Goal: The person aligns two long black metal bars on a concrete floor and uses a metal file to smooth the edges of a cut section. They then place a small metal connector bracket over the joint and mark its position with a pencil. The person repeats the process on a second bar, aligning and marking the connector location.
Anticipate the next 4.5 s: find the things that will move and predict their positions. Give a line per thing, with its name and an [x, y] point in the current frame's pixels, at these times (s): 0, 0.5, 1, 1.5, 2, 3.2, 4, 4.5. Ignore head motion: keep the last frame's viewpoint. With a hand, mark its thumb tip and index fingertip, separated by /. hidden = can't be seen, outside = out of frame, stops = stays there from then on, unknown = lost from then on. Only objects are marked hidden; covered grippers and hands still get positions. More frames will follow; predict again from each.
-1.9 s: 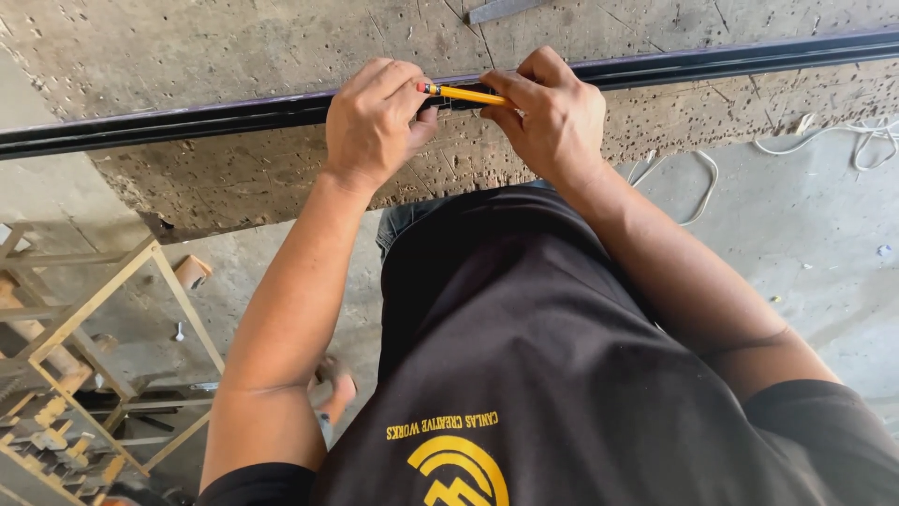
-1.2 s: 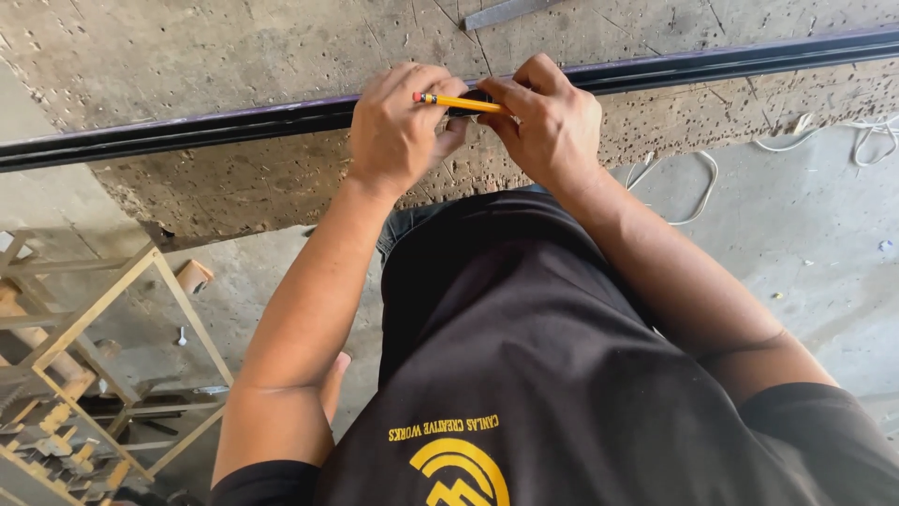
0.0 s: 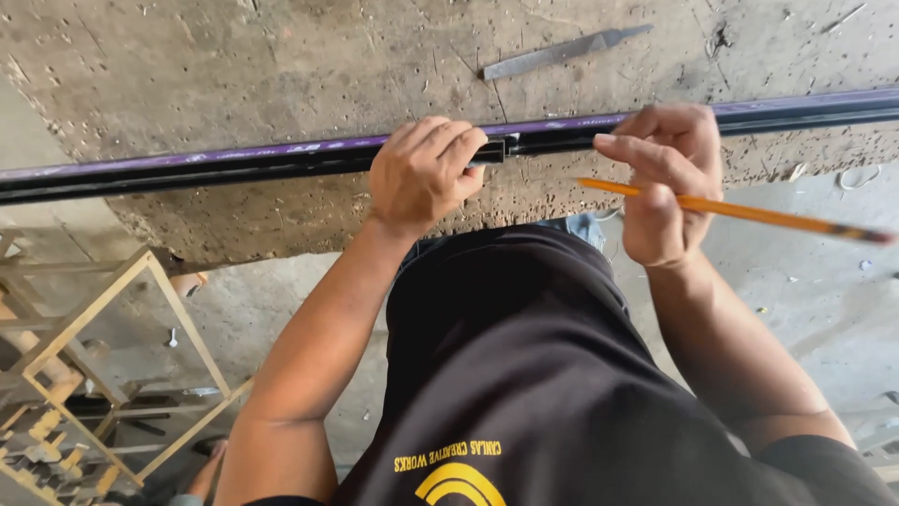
yellow pencil: [730, 209] [539, 224] [525, 226] [502, 225] [496, 225] [525, 214] [510, 233] [503, 226]
right hand: [633, 175]/[593, 147] [514, 206]/[510, 194] [499, 205]/[493, 196] [494, 206]/[504, 214] [496, 214]/[498, 227] [500, 198]/[490, 192] [496, 217]/[497, 206] [504, 217]/[506, 228]

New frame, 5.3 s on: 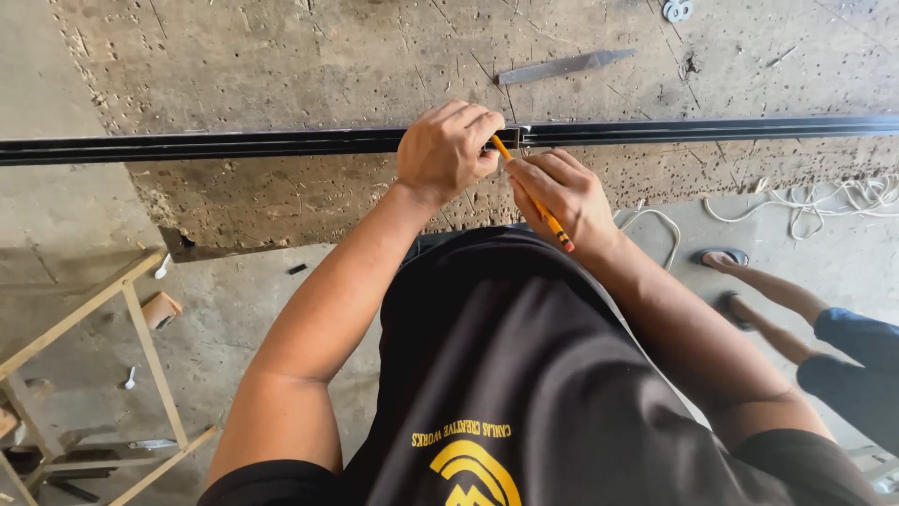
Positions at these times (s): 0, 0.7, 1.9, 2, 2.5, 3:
yellow pencil: [532, 193] [531, 184] [532, 191] [535, 184] [550, 182] [545, 184]
left hand: [490, 143]/[493, 122] [494, 144]/[494, 120] [492, 143]/[493, 120] [494, 143]/[493, 119] [492, 144]/[493, 122] [516, 158]/[494, 128]
right hand: [511, 176]/[505, 172] [529, 168]/[522, 168] [526, 172]/[521, 169] [525, 169]/[520, 168] [528, 167]/[523, 163] [524, 167]/[518, 158]

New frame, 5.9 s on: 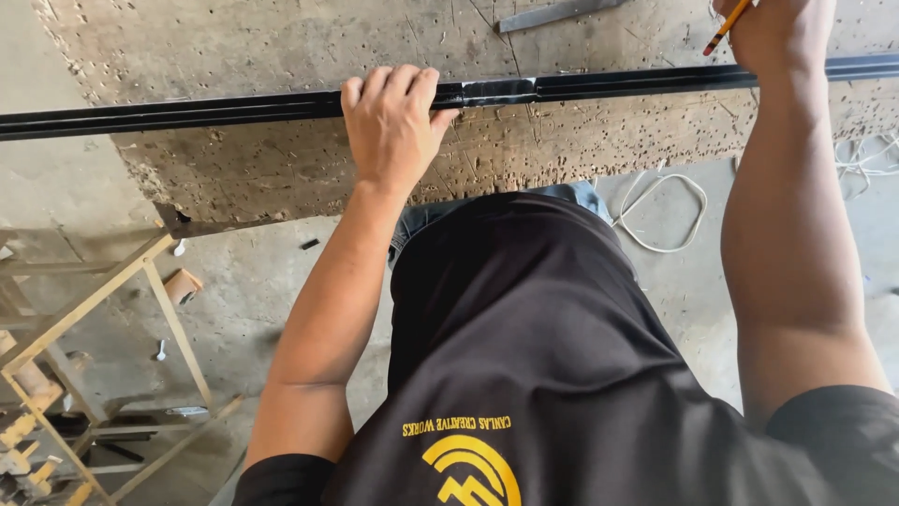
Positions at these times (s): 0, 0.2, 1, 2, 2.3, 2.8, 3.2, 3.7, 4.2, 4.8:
yellow pencil: hidden hidden [568, 79] [561, 86] [570, 86] [569, 88] [564, 80] [563, 83] outside outside
small black metal connector bracket: hidden hidden [507, 87] [506, 86] [507, 86] [508, 85] [506, 87] [506, 87] outside outside
left hand: [456, 110]/[429, 76] [457, 109]/[429, 69] [500, 98]/[495, 69] [516, 91]/[503, 69] [505, 88]/[501, 68] [492, 98]/[502, 71] [490, 104]/[497, 68] [490, 99]/[497, 70] [490, 107]/[496, 44] [483, 106]/[493, 76]

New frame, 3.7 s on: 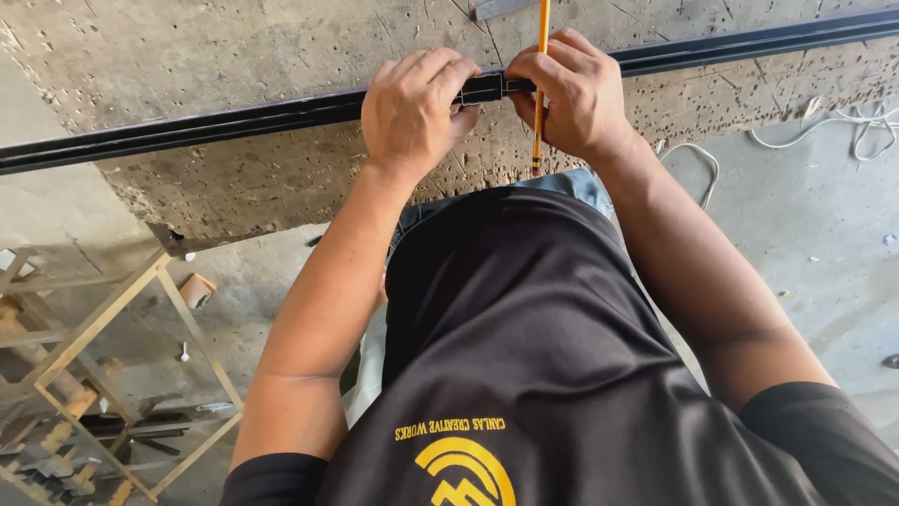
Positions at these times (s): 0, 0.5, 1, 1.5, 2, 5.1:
yellow pencil: [541, 79] outside outside outside outside hidden
small black metal connector bracket: [482, 87] outside outside outside stops
left hand: [470, 97]/[473, 67] [471, 104]/[469, 41] [464, 104]/[470, 74] stops
right hand: [503, 76]/[511, 73] outside outside outside outside unknown

